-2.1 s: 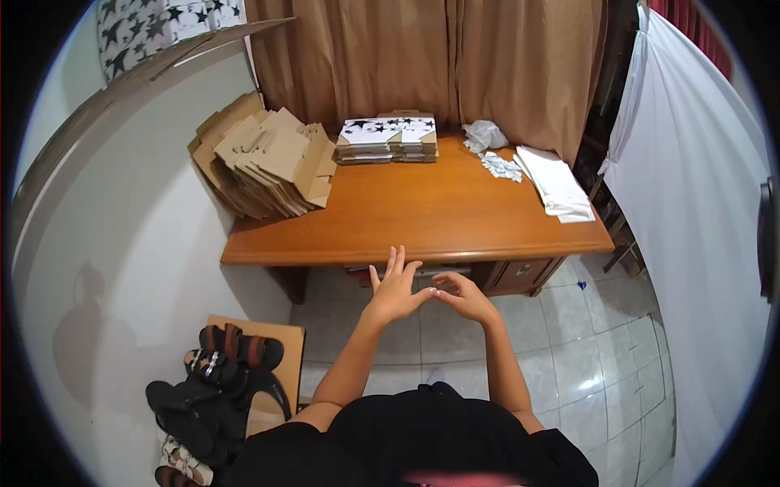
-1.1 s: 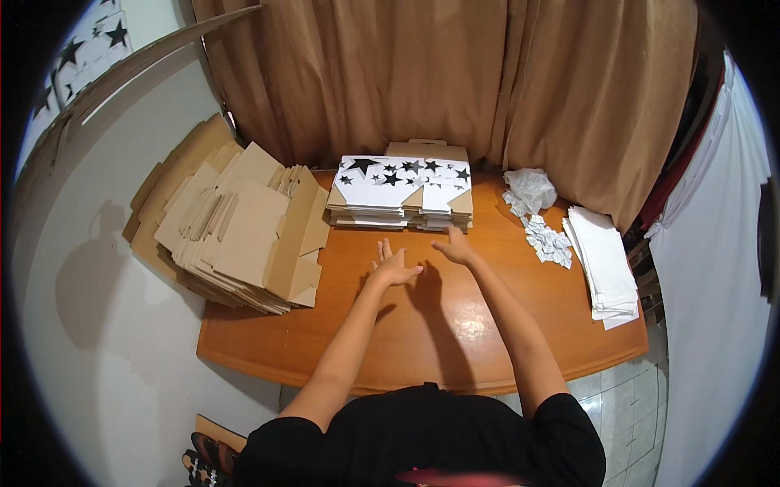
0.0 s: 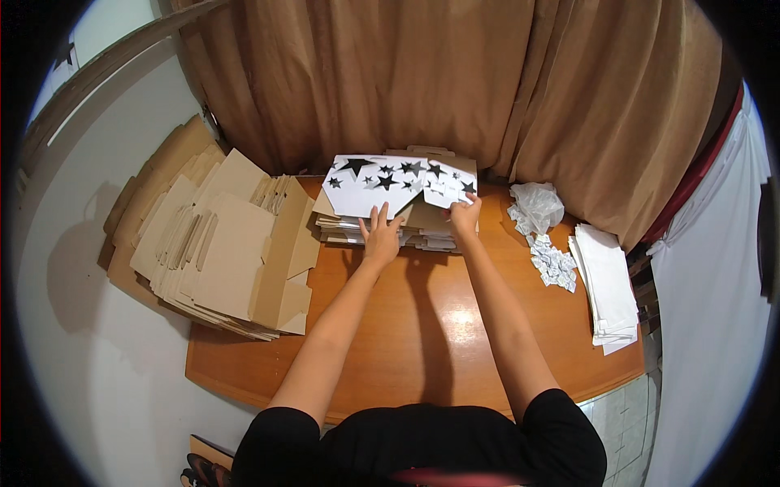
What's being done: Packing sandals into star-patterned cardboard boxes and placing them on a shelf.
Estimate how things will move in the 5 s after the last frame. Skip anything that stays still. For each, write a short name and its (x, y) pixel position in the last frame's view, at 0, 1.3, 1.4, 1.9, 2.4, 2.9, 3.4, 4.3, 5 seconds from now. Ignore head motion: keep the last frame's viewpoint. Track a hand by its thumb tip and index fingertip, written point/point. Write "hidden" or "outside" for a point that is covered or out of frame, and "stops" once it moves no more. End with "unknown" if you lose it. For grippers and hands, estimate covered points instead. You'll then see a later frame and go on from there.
star-patterned cardboard shoe box: (400, 185) (509, 249) (513, 251) (463, 333) (456, 340) (448, 330) (446, 324) (446, 326) (453, 332)
left hand: (394, 235)/(401, 220) (494, 261)/(518, 229) (472, 275)/(485, 241) (410, 350)/(374, 328) (395, 344)/(386, 326) (374, 317)/(367, 307) (373, 305)/(368, 298) unknown
right hand: (455, 205)/(467, 195) (498, 300)/(508, 286) (526, 300)/(530, 288) (516, 301)/(510, 286) (483, 305)/(470, 284) (510, 309)/(520, 279) (511, 308)/(520, 305) (500, 326)/(506, 315) (508, 326)/(518, 307)

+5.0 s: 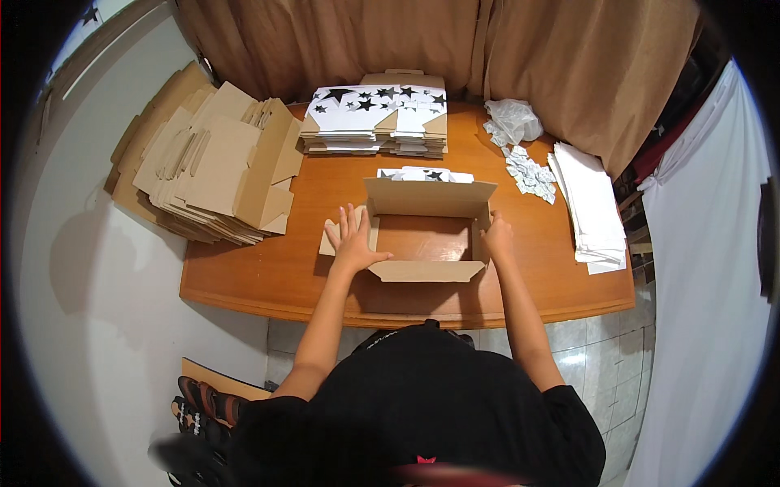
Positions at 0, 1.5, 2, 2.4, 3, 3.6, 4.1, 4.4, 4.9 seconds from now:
left hand: (390, 259)/(362, 211) (403, 270)/(400, 230) (409, 292)/(408, 231) (411, 290)/(408, 238) (373, 246)/(348, 214) (414, 274)/(399, 239) (389, 303)/(397, 260) (395, 259)/(393, 246) (395, 239)/(377, 216)
right hand: (483, 231)/(494, 213) (476, 249)/(485, 225) (522, 241)/(512, 239) (463, 248)/(492, 222) (452, 241)/(483, 204) (454, 239)/(477, 205) (452, 238)/(477, 205) (478, 213)/(482, 205) (457, 235)/(474, 208)

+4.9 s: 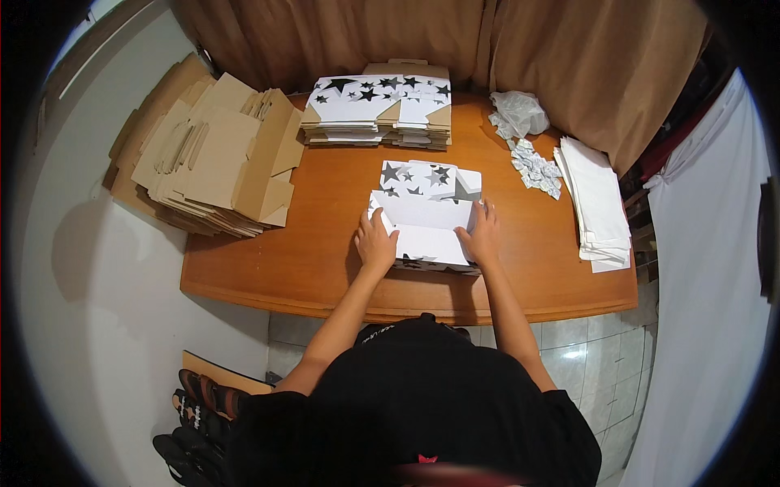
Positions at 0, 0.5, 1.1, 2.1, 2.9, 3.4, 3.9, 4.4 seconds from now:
star-patterned cardboard shoe box: (427, 228) (422, 229) (387, 194) (408, 215) (409, 215) (408, 209) (438, 197) (437, 174)
left hand: (396, 233)/(378, 209) (387, 244)/(369, 242) (400, 234)/(356, 202) (379, 244)/(362, 220) (370, 244)/(368, 236) (367, 233)/(356, 214) (379, 224)/(368, 207) (541, 254)/(546, 240)
right hand: (459, 229)/(477, 202) (464, 225)/(487, 203) (453, 225)/(462, 214) (475, 224)/(466, 225) (460, 246)/(465, 235) (471, 241)/(476, 223) (485, 237)/(496, 224) (567, 253)/(575, 247)

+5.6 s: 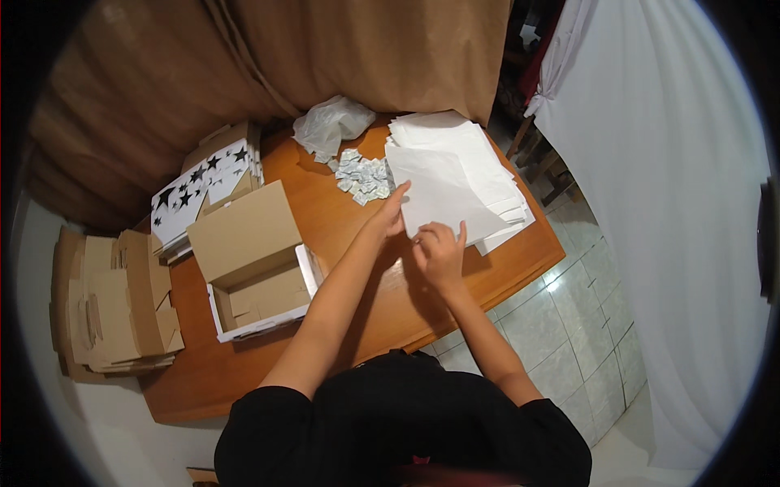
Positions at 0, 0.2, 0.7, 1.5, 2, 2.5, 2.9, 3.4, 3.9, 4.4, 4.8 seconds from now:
white tissue paper sheet: (439, 195) (417, 213) (280, 232) (267, 266) (270, 262) (262, 264) (253, 252) stops
left hand: (407, 182)/(423, 191) (391, 209)/(393, 205) (252, 256)/(253, 245) (278, 293)/(278, 277) (294, 307)/(300, 295) (282, 307)/(285, 293) (228, 334)/(229, 319) (258, 444)/(251, 436) outside outside outside
right hand: (418, 244)/(420, 240) (381, 275)/(383, 269) (287, 289)/(287, 271) (266, 250)/(254, 226) (276, 253)/(262, 226) (273, 260)/(260, 228) (246, 312)/(235, 283) (249, 426)/(240, 420) outside outside outside

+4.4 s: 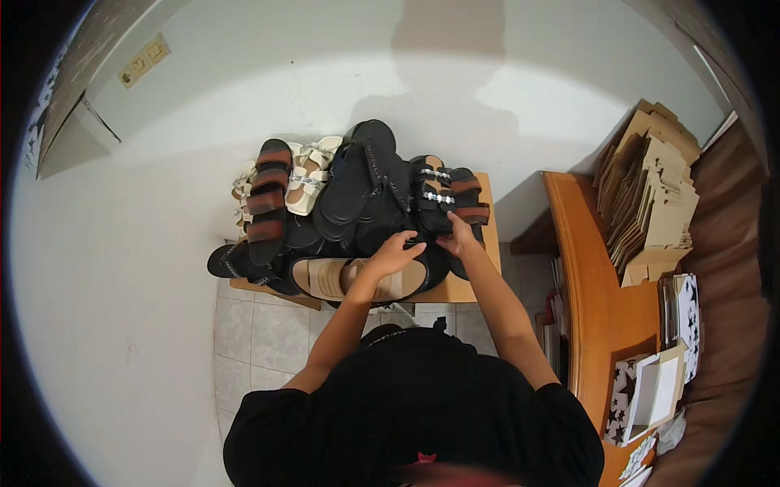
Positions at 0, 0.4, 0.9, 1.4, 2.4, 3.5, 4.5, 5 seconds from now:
pair of black sandals with jeweled straps: (433, 192) (433, 191) (444, 193) (573, 276) (666, 380) (656, 391) (638, 396) (626, 395)
left hand: (423, 246)/(413, 234) (415, 243)/(410, 233) (424, 212)/(419, 207) (538, 213)/(541, 206) (665, 361)/(668, 345) (650, 367)/(655, 352) (622, 360)/(634, 344) (623, 362)/(633, 345)
right hand: (443, 210)/(443, 215) (436, 207)/(439, 212) (454, 208)/(448, 202) (593, 314)/(589, 295) (633, 408)/(668, 391) (633, 389)/(661, 369) (619, 387)/(643, 372) (613, 379)/(630, 368)

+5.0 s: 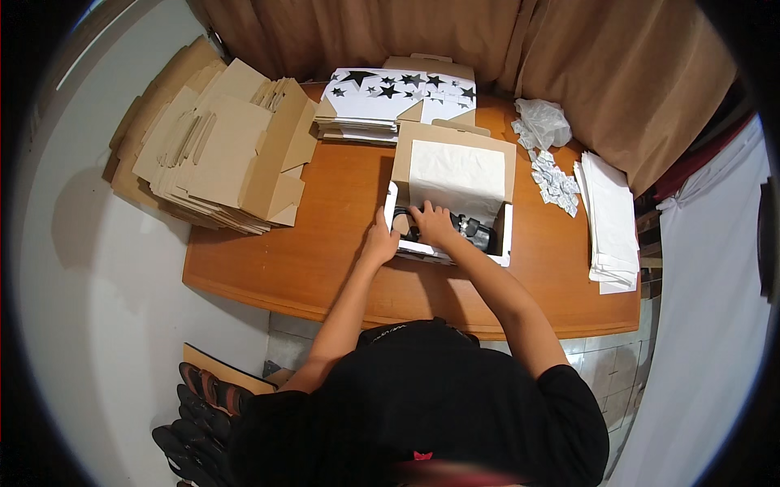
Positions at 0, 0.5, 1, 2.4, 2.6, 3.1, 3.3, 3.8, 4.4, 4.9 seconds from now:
white tissue paper sheet: (457, 178) (457, 178) (457, 178) (461, 182) (456, 183) (455, 218) (451, 222) (451, 229) (445, 226) (445, 226)
small white silica gel packet: hidden hidden (540, 201) (446, 225) (446, 225) hidden hidden hidden hidden hidden
left hand: (394, 230)/(380, 205) (459, 235)/(452, 209) (509, 262)/(509, 230) (423, 189)/(407, 179) (424, 187)/(416, 174) (400, 199)/(406, 201) (406, 207)/(402, 195) (401, 231)/(406, 209) (415, 254)/(414, 241) (434, 267)/(436, 253)
right hand: (417, 238)/(414, 207) (493, 204)/(492, 199) (534, 206)/(545, 196) (490, 187)/(509, 174) (489, 190)/(501, 187) (507, 224)/(505, 219) (498, 225)/(500, 213) (498, 241)/(504, 221) (497, 216)/(506, 206) (521, 181)/(527, 174)

